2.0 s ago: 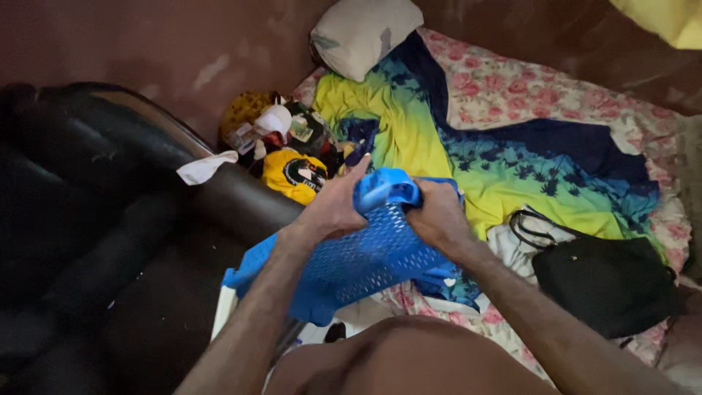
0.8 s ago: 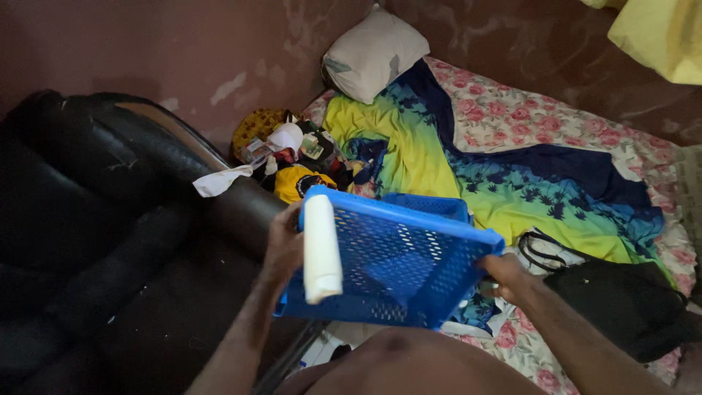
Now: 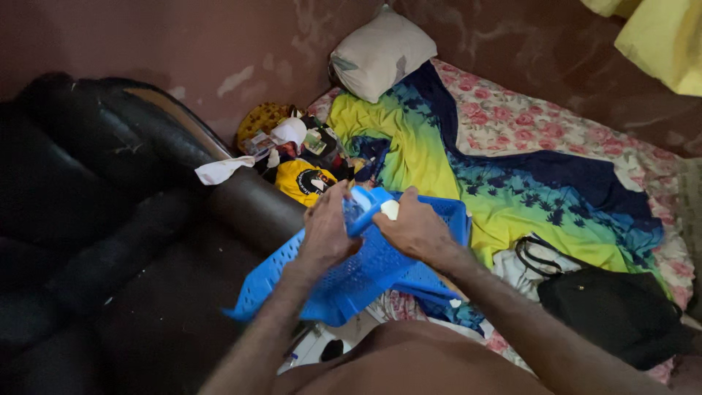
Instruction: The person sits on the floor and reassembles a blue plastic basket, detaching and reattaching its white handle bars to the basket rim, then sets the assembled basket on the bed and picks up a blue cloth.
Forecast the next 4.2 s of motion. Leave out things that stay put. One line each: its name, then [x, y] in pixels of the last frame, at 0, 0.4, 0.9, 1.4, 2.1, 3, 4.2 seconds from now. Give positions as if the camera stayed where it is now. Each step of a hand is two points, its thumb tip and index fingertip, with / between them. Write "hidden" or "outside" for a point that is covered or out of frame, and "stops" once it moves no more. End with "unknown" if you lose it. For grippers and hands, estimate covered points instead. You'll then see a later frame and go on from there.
blue perforated plastic basket: [324, 272] [329, 278] [305, 286] [289, 311] [285, 326] [249, 335] [193, 330]
white plastic handle bar: [393, 213] [391, 220] [382, 226] [359, 242] [373, 253] [345, 260] [279, 285]
left hand: [360, 238]/[345, 182] [360, 248]/[364, 190] [347, 255]/[354, 202] [326, 276]/[330, 221] [304, 274]/[293, 227] [210, 307]/[187, 259] [124, 387]/[137, 386]
right hand: [377, 218]/[408, 204] [372, 227]/[408, 212] [360, 232]/[390, 239] [337, 249]/[364, 250] [309, 247]/[341, 247] [284, 270]/[317, 267] [231, 285]/[247, 265]

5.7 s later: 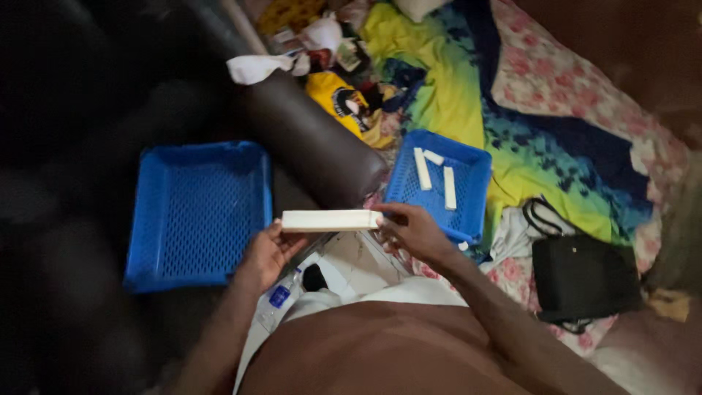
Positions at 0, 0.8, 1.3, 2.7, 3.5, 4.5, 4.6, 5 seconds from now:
white plastic handle bar: [331, 221] [457, 235] [453, 227] [436, 194] stops
left hand: [279, 223]/[288, 223] [412, 207]/[420, 216] [413, 208]/[415, 201] [420, 197]/[409, 200] [381, 234]/[403, 235] [228, 274]/[240, 273] [218, 272]/[233, 273] [198, 264]/[232, 258]
right hand: [381, 225]/[372, 213] [520, 243]/[504, 256] [505, 244]/[503, 240] [501, 211]/[487, 206] [411, 228]/[412, 227] [271, 269]/[284, 271] [265, 263]/[276, 266] [271, 249]/[282, 255]

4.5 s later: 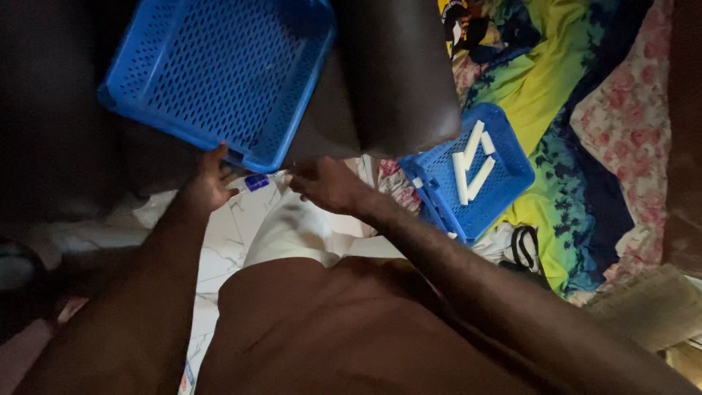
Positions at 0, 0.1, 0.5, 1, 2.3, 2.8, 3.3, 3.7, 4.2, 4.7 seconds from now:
blue perforated plastic basket: [223, 71] [222, 68] [221, 49] [214, 31] [614, 226] [572, 237] [588, 226] [612, 242] [591, 237] [565, 237]
left hand: [221, 141]/[231, 144] [211, 134]/[224, 139] [194, 114]/[230, 125] [179, 92]/[184, 86] [543, 125]/[531, 124] [692, 143]/[633, 166] outside/[684, 152] [645, 82]/[586, 139] [603, 90]/[562, 114] [556, 100]/[534, 111]
right hand: [287, 179]/[295, 185] [283, 169]/[289, 174] [300, 161]/[305, 170] [347, 133]/[340, 133] [623, 320]/[602, 311] [513, 321]/[515, 309] [505, 317]/[508, 303] [507, 313]/[513, 301] [506, 315]/[524, 301] [504, 318]/[523, 305]

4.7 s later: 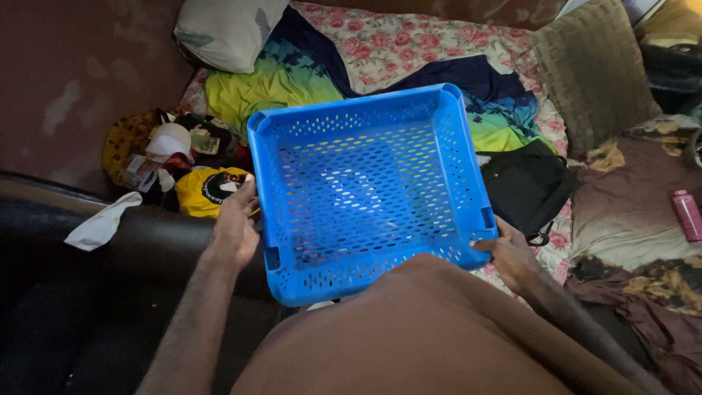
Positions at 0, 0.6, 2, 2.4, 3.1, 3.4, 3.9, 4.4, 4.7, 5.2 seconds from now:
blue perforated plastic basket: [367, 195] [354, 197] [367, 221] [331, 236] [325, 229] [364, 212] [380, 183] [375, 187] [362, 188] [346, 204]
left hand: [248, 178]/[265, 182] [222, 192]/[245, 193] [235, 201]/[250, 198] [190, 218]/[209, 215] [168, 207]/[192, 199] [178, 173]/[230, 158] [231, 192]/[285, 176] [251, 190]/[313, 182] [256, 187]/[316, 186] [292, 204]/[305, 200]
right hand: [473, 245]/[471, 218] [474, 202]/[450, 208] [462, 219]/[459, 215] [421, 214]/[417, 202] [423, 232]/[424, 238] [447, 238]/[450, 246] [427, 227]/[428, 234] [420, 230]/[421, 237] [417, 230]/[418, 235] [407, 234]/[407, 239]

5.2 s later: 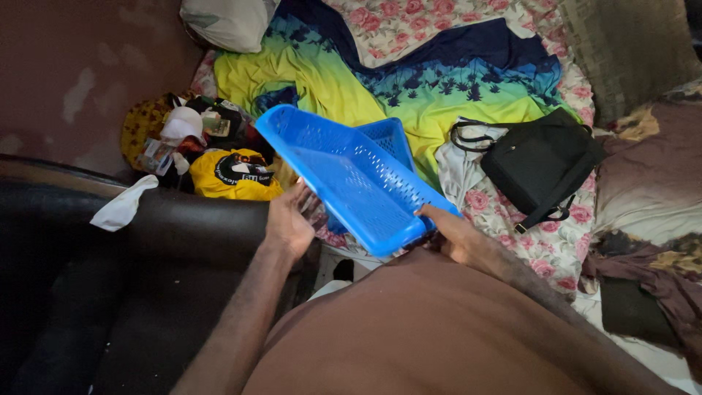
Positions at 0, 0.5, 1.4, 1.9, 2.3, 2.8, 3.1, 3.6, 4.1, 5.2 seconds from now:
blue perforated plastic basket: [353, 181] [362, 177] [378, 225] [245, 308] [210, 357] [212, 352] [196, 348] [177, 354] stops
left hand: [299, 182]/[311, 178] [249, 197]/[270, 191] [254, 254]/[277, 269] outside outside outside outside outside outside/[166, 367] [252, 300]/[264, 297]
right hand: [415, 210]/[416, 216] [443, 222]/[443, 224] [466, 195]/[471, 187] [306, 246]/[297, 232] [263, 282]/[259, 270] [232, 266]/[240, 277] [219, 271]/[229, 277] [193, 297]/[212, 298] [125, 380]/[154, 363] [269, 308]/[279, 313]

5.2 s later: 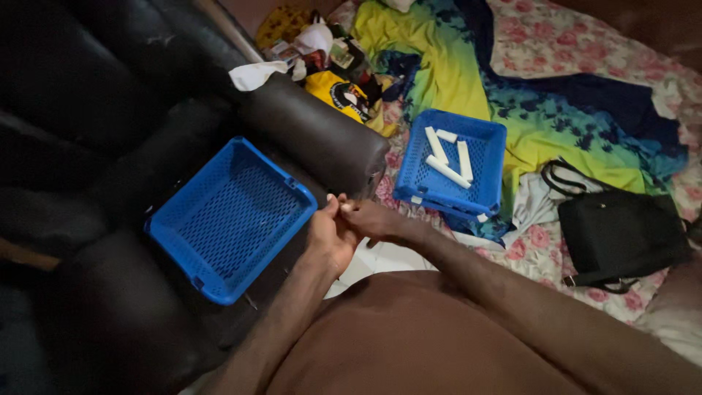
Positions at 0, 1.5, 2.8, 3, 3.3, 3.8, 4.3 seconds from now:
left hand: [332, 198]/[345, 200] [365, 164]/[371, 170] [251, 244]/[256, 249] [229, 274]/[229, 283] [221, 289]/[221, 297] [232, 274]/[233, 277] [191, 301]/[194, 300]
right hand: [343, 211]/[343, 222] [400, 164]/[396, 176] [333, 178]/[335, 183] [325, 192]/[330, 197] [318, 196]/[324, 201] [323, 198]/[326, 201] [331, 174]/[348, 168]

